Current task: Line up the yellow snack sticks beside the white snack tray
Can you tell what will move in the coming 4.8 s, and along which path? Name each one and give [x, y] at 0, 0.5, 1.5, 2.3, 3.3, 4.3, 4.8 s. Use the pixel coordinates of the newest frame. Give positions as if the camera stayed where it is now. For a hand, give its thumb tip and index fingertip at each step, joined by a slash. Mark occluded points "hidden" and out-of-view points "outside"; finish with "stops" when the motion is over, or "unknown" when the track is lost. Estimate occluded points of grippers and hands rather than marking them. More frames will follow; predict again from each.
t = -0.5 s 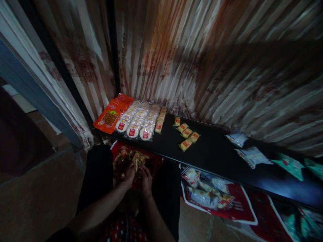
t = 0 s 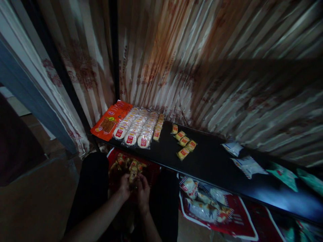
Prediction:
small yellow snack packet with red label: [133, 174] [137, 172] [143, 170] [152, 160] [158, 146] [158, 141] [158, 138]
right hand: [138, 179]/[137, 175] [139, 178]/[140, 173] [143, 179]/[145, 171] [153, 168]/[155, 162] [160, 151]/[160, 147] [161, 145]/[161, 143] [160, 143]/[160, 140]

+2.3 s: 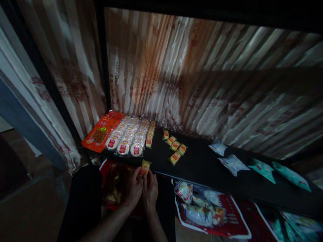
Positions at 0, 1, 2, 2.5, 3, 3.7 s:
small yellow snack packet with red label: [145, 168] [150, 152] [150, 148] [150, 145] stops
left hand: [142, 177]/[143, 168] [146, 163]/[148, 154] [144, 165]/[147, 155] [147, 159]/[150, 150] [149, 156]/[150, 148] [149, 156]/[150, 148]
right hand: [146, 176]/[148, 169] [152, 158]/[152, 154] [152, 151]/[153, 149] [152, 150]/[152, 147] stops

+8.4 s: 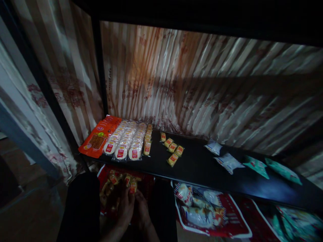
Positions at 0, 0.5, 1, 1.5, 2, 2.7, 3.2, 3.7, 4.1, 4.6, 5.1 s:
small yellow snack packet with red label: [133, 188] [134, 190] [134, 189] [131, 191] [130, 190] [129, 189] [132, 187] [135, 188] [135, 187] [142, 179] [145, 170]
left hand: [129, 195]/[130, 188] [131, 198]/[131, 189] [130, 197]/[130, 189] [128, 197]/[130, 190] [126, 194]/[129, 190] [127, 194]/[127, 188] [129, 197]/[129, 188] [130, 198]/[132, 189] [133, 196]/[134, 189] [137, 188]/[139, 180] [140, 180]/[143, 172]
right hand: [134, 194]/[133, 191] [136, 196]/[134, 193] [137, 195]/[134, 194] [135, 195]/[135, 192] [137, 193]/[137, 191] [134, 194]/[133, 191] [133, 195]/[133, 191] [136, 194]/[137, 187] [135, 194]/[137, 186] [143, 187]/[145, 179] [146, 176]/[147, 170]

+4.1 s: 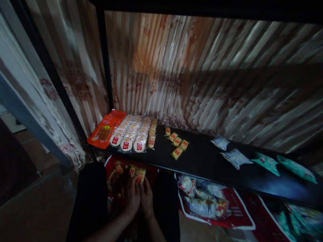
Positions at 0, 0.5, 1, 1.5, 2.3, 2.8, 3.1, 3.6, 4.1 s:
small yellow snack packet with red label: [140, 176] [147, 169] [150, 161] [154, 152] [153, 145] [153, 143] stops
left hand: [138, 184]/[139, 178] [142, 177]/[144, 170] [145, 169]/[148, 163] [148, 163]/[151, 155] [148, 157]/[152, 149] [148, 154]/[152, 146] stops
right hand: [141, 182]/[142, 176] [147, 176]/[149, 169] [151, 166]/[152, 162] [155, 157]/[155, 152] [155, 150]/[154, 148] [154, 148]/[154, 146] [154, 148]/[153, 146] [158, 144]/[157, 142] [155, 141]/[156, 140]

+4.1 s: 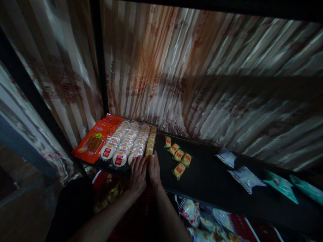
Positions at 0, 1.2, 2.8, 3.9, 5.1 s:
small yellow snack packet with red label: [148, 155] hidden hidden [146, 162] [146, 162]
left hand: [145, 171]/[148, 161] [147, 175]/[147, 163] [145, 170]/[147, 158] [147, 167]/[148, 155] [125, 175]/[124, 161]

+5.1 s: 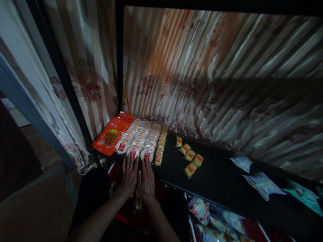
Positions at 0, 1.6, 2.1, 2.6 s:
small yellow snack packet with red label: hidden [137, 184] [140, 192] [142, 193]
left hand: [139, 169]/[138, 157] [135, 197]/[136, 196] [139, 184]/[139, 185] [140, 182]/[139, 184]

